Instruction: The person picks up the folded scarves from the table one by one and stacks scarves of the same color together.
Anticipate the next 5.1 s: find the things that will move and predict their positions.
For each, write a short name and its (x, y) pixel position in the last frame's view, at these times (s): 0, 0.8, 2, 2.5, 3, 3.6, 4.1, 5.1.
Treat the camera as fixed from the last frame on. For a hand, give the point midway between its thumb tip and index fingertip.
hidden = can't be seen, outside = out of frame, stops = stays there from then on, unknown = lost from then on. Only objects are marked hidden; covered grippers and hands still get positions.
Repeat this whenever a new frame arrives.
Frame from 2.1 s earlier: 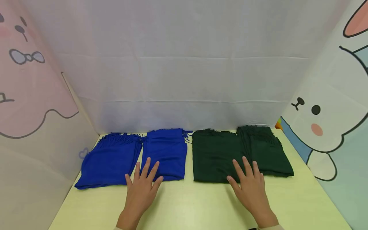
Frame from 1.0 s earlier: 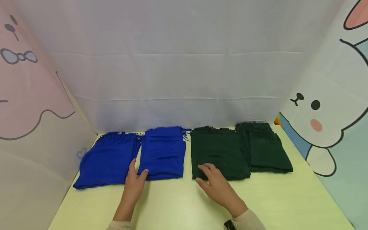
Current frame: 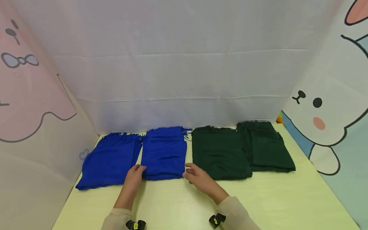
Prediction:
narrow folded blue scarf: (164, 154) (166, 153) (165, 150) (165, 151) (165, 153) (165, 155) (165, 159) (165, 172)
left hand: (140, 165) (150, 159) (144, 159) (144, 162) (144, 164) (144, 163) (141, 168) (144, 181)
right hand: (183, 169) (181, 169) (183, 169) (179, 160) (176, 159) (177, 163) (177, 167) (174, 187)

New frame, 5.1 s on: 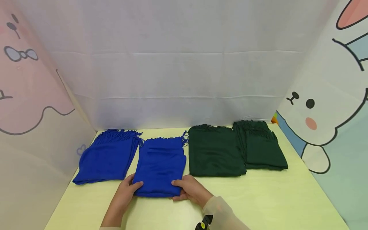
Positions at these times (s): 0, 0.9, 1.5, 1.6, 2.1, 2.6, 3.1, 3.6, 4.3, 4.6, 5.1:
left hand: (140, 177) (141, 168) (143, 156) (127, 156) (83, 165) (76, 167) (83, 166) (86, 165) (88, 166) stops
right hand: (170, 183) (187, 174) (199, 177) (199, 177) (194, 180) (183, 181) (182, 183) (181, 184) (155, 169) (147, 162) (137, 158)

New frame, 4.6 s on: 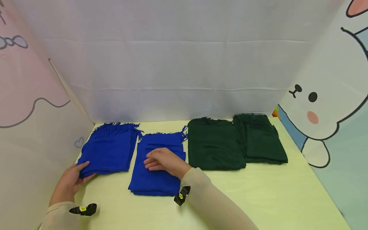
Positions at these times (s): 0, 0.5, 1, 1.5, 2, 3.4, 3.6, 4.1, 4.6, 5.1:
wide folded blue scarf: (109, 149) (110, 149) (109, 149) (109, 147) (111, 147) (113, 152) (113, 152) (111, 151) (112, 146) (119, 141)
left hand: (86, 160) (86, 162) (89, 162) (87, 163) (89, 167) (93, 166) (94, 165) (92, 159) (92, 151) (97, 145)
right hand: (146, 156) (135, 153) (128, 154) (129, 157) (131, 152) (129, 152) (129, 151) (127, 146) (128, 138) (137, 134)

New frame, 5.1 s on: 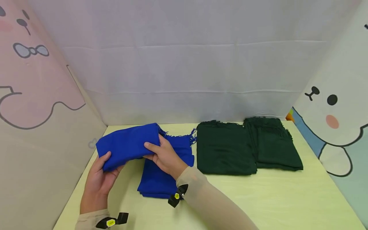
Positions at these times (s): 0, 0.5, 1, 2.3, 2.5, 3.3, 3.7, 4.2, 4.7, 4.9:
wide folded blue scarf: (129, 144) (141, 142) (157, 136) (166, 125) (166, 130) (166, 147) (166, 152) stops
left hand: (108, 147) (119, 143) (136, 134) (148, 123) (148, 128) (144, 146) (144, 153) (142, 156) (149, 158) (151, 161)
right hand: (146, 137) (158, 135) (174, 131) (181, 123) (180, 130) (178, 151) (177, 158) (177, 163) (178, 160) (178, 163)

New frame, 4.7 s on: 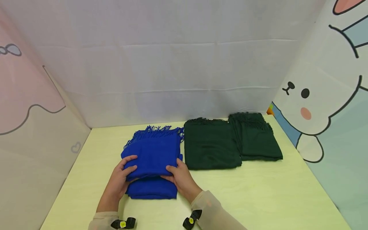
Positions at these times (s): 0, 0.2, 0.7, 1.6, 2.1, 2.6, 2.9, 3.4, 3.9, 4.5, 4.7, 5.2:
left hand: (136, 160) (138, 163) (141, 165) (138, 168) (147, 161) (158, 162) (168, 161) (188, 158) (193, 156) (141, 153) (129, 158) (127, 165)
right hand: (166, 160) (166, 163) (170, 164) (172, 165) (175, 168) (181, 167) (196, 162) (228, 151) (231, 154) (185, 160) (177, 161) (174, 165)

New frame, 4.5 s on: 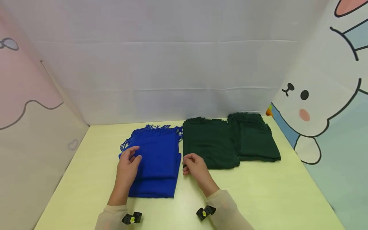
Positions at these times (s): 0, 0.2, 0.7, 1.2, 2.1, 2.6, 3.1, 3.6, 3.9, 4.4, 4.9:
wide folded blue scarf: (152, 154) (152, 154) (151, 154) (151, 155) (151, 151) (148, 150) (151, 160) (151, 164) stops
left hand: (139, 151) (127, 156) (125, 163) (131, 165) (131, 159) (126, 154) (127, 164) (127, 168) (128, 170) (122, 160) (156, 145)
right hand: (183, 159) (175, 160) (172, 164) (168, 167) (162, 152) (161, 149) (163, 166) (167, 175) (168, 181) (182, 168) (207, 156)

